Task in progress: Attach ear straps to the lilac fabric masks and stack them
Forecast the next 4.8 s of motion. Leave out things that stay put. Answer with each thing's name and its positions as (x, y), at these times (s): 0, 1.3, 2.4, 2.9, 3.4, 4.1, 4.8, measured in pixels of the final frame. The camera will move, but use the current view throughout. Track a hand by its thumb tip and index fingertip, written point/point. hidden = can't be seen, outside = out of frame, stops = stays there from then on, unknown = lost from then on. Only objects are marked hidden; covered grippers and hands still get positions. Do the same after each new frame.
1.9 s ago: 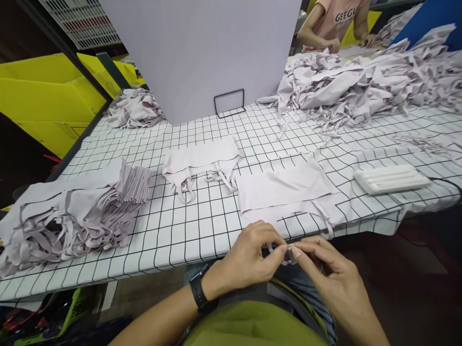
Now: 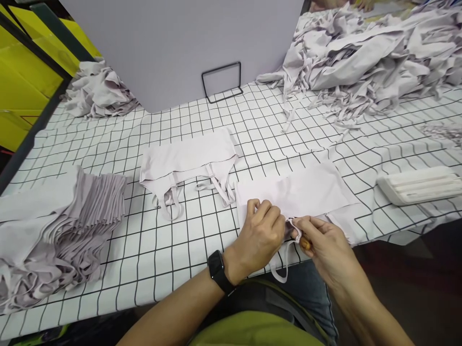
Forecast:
lilac fabric mask with straps: (297, 197) (292, 202) (329, 208) hidden hidden (192, 159) (183, 159)
left hand: (281, 221)/(278, 231) (256, 220)/(265, 221) (237, 185)/(239, 184) (148, 154)/(135, 126) outside (142, 158)/(146, 149) (203, 150)/(216, 150)
right hand: (289, 216)/(295, 230) (327, 194)/(329, 203) (422, 170)/(415, 163) unknown

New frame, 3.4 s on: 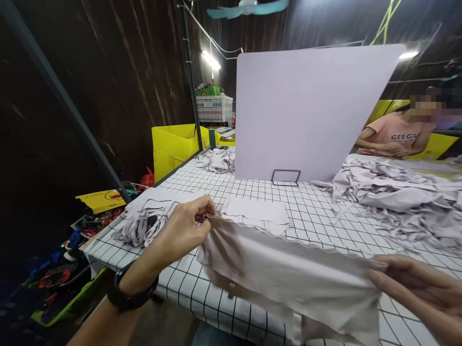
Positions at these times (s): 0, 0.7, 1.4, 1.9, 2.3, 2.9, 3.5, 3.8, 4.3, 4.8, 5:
lilac fabric mask with straps: (292, 279) (258, 213) (252, 211) stops
lilac fabric mask with straps: hidden hidden (341, 185) (344, 220) (352, 290) (345, 293) (353, 296) (369, 303) (369, 273) (397, 258) (402, 258)
left hand: (206, 221)/(214, 219) (226, 200)/(229, 196) (270, 210)/(277, 213) (321, 224)/(323, 214) (338, 253)/(331, 255) (313, 277)/(327, 279) (334, 241)/(332, 250) (327, 235)/(331, 240) (343, 225)/(362, 237) (384, 261)/(368, 232) (383, 231)/(362, 226)
right hand: (351, 265)/(350, 257) (279, 204)/(281, 209) (327, 190)/(333, 189) (379, 194)/(375, 200) (372, 215)/(382, 228) (371, 310)/(368, 305) (376, 305)/(371, 291) (402, 298)/(388, 298) (422, 296)/(370, 279) (407, 242)/(409, 228) (419, 225)/(414, 219)

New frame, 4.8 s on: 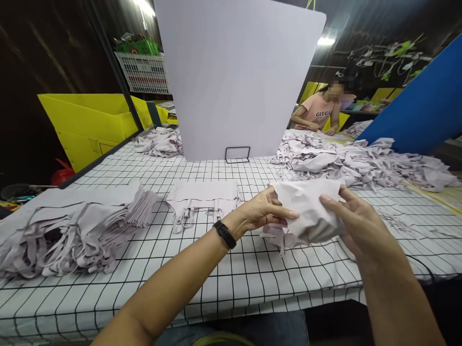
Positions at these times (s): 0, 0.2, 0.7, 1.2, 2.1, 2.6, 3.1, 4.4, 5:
lilac fabric mask with straps: (309, 211) (312, 211) (274, 210) (282, 238) (305, 224) (304, 238) (283, 237) (258, 262) (252, 260)
left hand: (300, 217)/(292, 195) (301, 193)/(288, 191) (278, 165)/(274, 161) (287, 217)/(272, 206) (256, 216)/(263, 219) (249, 230)/(253, 231) (295, 257)/(291, 249) (232, 299)/(248, 286) (224, 274)/(236, 260)
right hand: (315, 197)/(318, 185) (323, 183)/(321, 178) (278, 232)/(280, 239) (298, 223)/(290, 218) (328, 211)/(324, 200) (320, 222)/(308, 209) (287, 237)/(282, 221) (254, 217)/(252, 219) (255, 224)/(245, 226)

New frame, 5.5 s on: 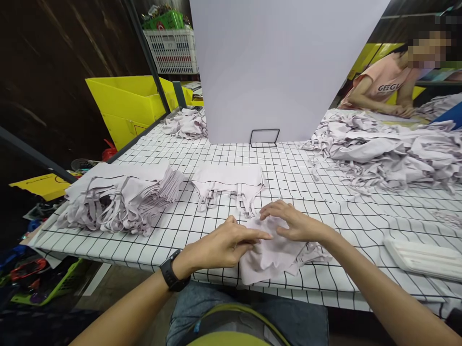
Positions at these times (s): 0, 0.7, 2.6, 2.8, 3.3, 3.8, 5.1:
lilac fabric mask with straps: (273, 252) (271, 235) (337, 303) (313, 255) (302, 234) (298, 232) (307, 236)
left hand: (252, 246)/(272, 239) (237, 218)/(253, 206) (279, 247)/(274, 229) (268, 220)/(267, 216) (341, 249)/(349, 243) (351, 265)/(355, 254) (331, 257)/(344, 263)
right hand: (277, 229)/(262, 223) (303, 236)/(309, 235) (422, 261)/(422, 263) (366, 230)/(366, 230) (378, 280)/(370, 298) (367, 302)/(347, 298) (427, 338)/(403, 323)

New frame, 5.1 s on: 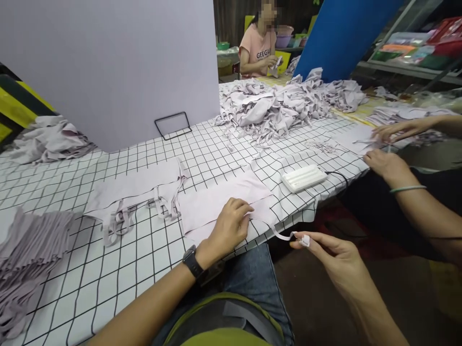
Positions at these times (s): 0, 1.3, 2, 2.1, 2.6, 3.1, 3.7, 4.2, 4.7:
left hand: (247, 215)/(256, 213) (244, 204)/(244, 208) (250, 201)/(248, 209) (250, 201)/(247, 209) (249, 199)/(247, 208) (248, 201)/(246, 211) (244, 200)/(246, 207) (215, 216)/(219, 204) (218, 246)/(215, 224)
right hand: (299, 238)/(293, 234) (258, 206)/(260, 217) (247, 195)/(256, 205) (247, 195)/(256, 206) (247, 197)/(256, 205) (243, 200)/(258, 209) (258, 223)/(263, 229) (245, 268)/(243, 262) (242, 297)/(239, 298)

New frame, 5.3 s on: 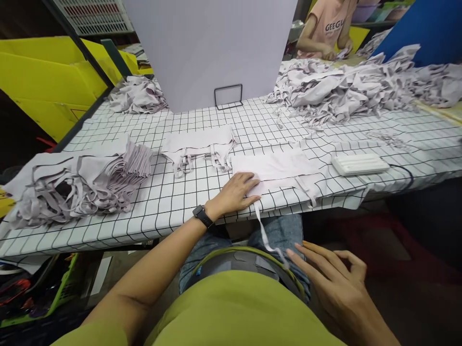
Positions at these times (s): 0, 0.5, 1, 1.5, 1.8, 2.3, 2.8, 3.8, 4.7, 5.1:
lilac fabric mask with straps: (276, 173) (274, 172) (273, 173) (275, 170) (275, 169) (275, 168) (276, 166) (276, 164) stops
small orange-handled tool: hidden hidden hidden hidden (311, 252) (291, 217) (276, 193) (272, 183) stops
left hand: (260, 198)/(260, 184) (260, 198)/(260, 183) (261, 198)/(260, 183) (260, 198)/(261, 183) (258, 194)/(261, 183) (254, 186)/(258, 179) (263, 183)/(259, 181) (262, 177)/(264, 179) stops
right hand: (318, 271)/(289, 256) (254, 211)/(251, 217) (276, 248)/(273, 257) (322, 276)/(313, 279) (314, 250)/(303, 238) (275, 195)/(272, 195) (272, 178)/(271, 187) (263, 168)/(272, 183) (259, 168)/(268, 181) (260, 169)/(271, 180)

